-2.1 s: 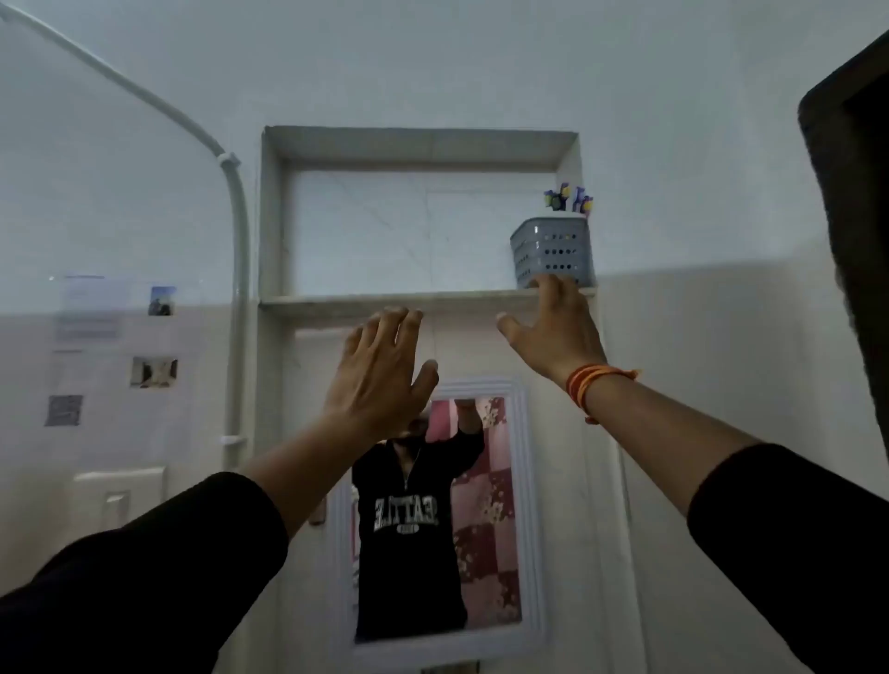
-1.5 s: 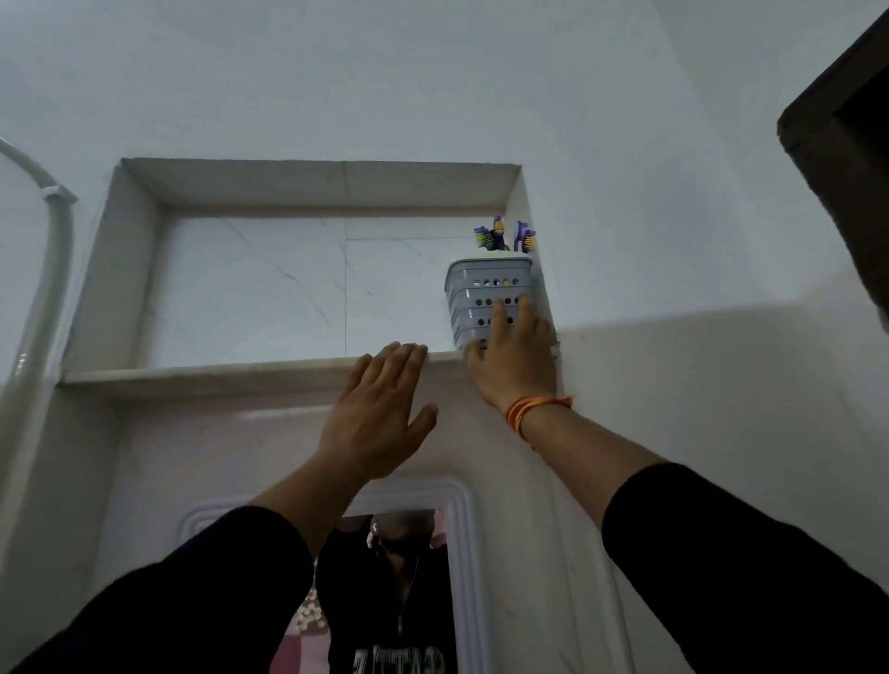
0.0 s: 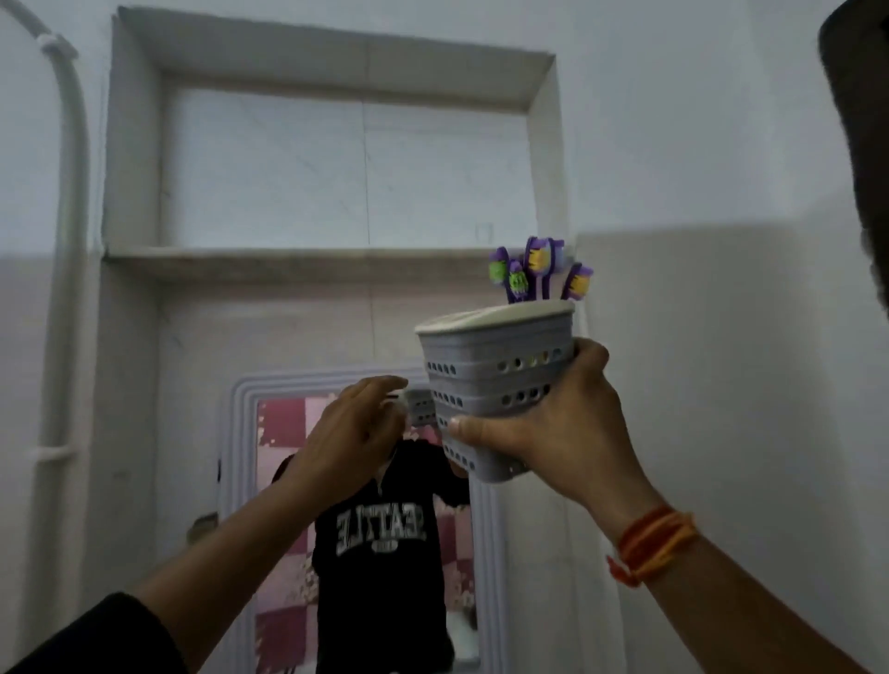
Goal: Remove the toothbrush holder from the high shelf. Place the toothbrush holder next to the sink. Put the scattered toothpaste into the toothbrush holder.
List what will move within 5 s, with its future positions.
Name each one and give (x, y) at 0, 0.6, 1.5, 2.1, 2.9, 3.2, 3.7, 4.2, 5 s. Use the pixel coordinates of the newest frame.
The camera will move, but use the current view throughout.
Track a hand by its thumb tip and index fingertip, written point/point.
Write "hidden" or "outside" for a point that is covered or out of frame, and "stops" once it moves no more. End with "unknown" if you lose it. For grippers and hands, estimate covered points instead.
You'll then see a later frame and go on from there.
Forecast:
grey toothbrush holder with brushes: (500, 382) outside outside outside outside outside outside outside outside
left hand: (402, 407)/(406, 380) outside outside outside outside outside outside outside outside
right hand: (450, 428)/(547, 343) outside outside outside outside outside outside outside outside

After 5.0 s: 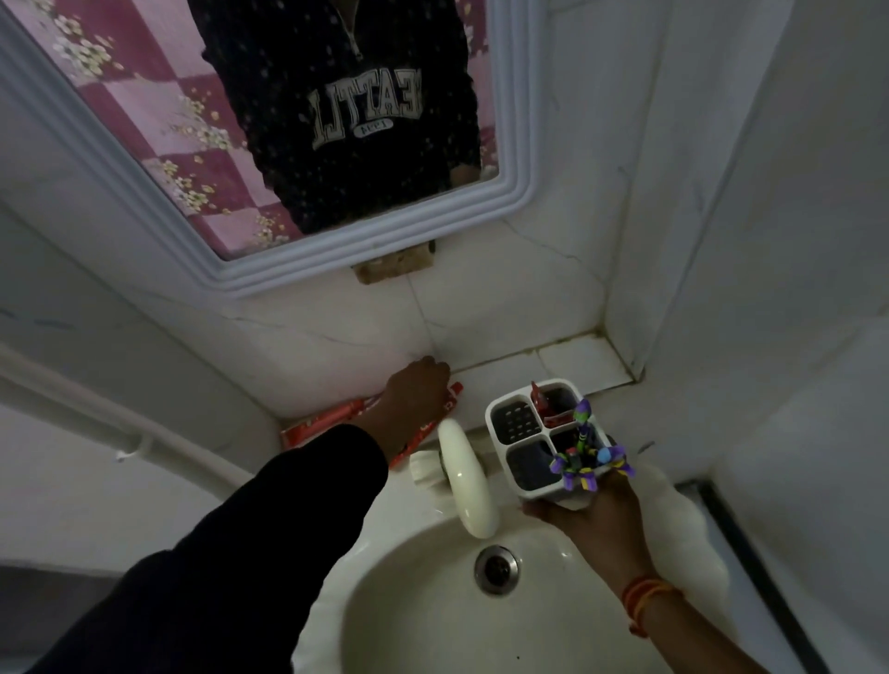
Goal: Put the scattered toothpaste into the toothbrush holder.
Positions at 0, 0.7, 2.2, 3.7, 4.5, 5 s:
large red toothpaste tube: (428, 421) (476, 404) (536, 471) stops
small red toothpaste tube: hidden hidden (436, 369) (522, 471) stops
small red toothpaste tube: hidden (389, 429) (389, 429) (389, 409) (522, 418) (524, 420)
left hand: (450, 398)/(438, 384) (497, 416)/(494, 367) (445, 369)/(433, 370) (386, 411)/(382, 400) (510, 388)/(504, 398) (349, 423)/(342, 409)

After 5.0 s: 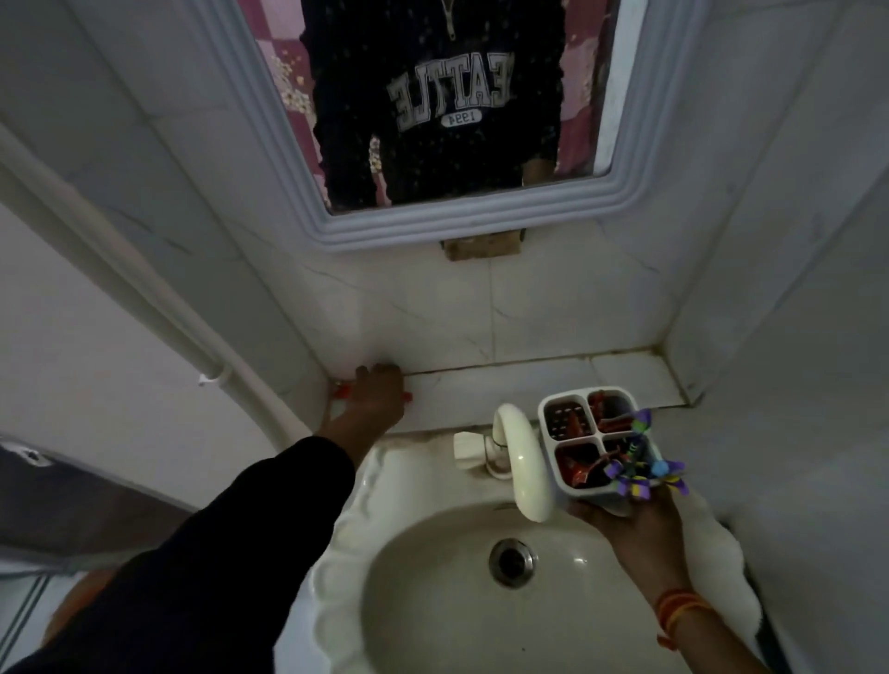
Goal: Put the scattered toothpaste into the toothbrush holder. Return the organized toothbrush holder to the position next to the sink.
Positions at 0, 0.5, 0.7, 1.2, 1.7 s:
grey toothbrush holder with brushes: (600, 445) (599, 446) (602, 447) (596, 447) (647, 352)
small red toothpaste tube: (369, 393) (497, 370) (565, 408) (569, 418) (569, 418)
left hand: (399, 393)/(392, 379) (501, 384)/(487, 366) (553, 408)/(558, 393) (596, 377)/(552, 402) (641, 290)/(610, 320)
right hand: (561, 513)/(591, 467) (568, 508)/(592, 470) (564, 507)/(595, 470) (570, 508)/(598, 475) (629, 408)/(658, 362)

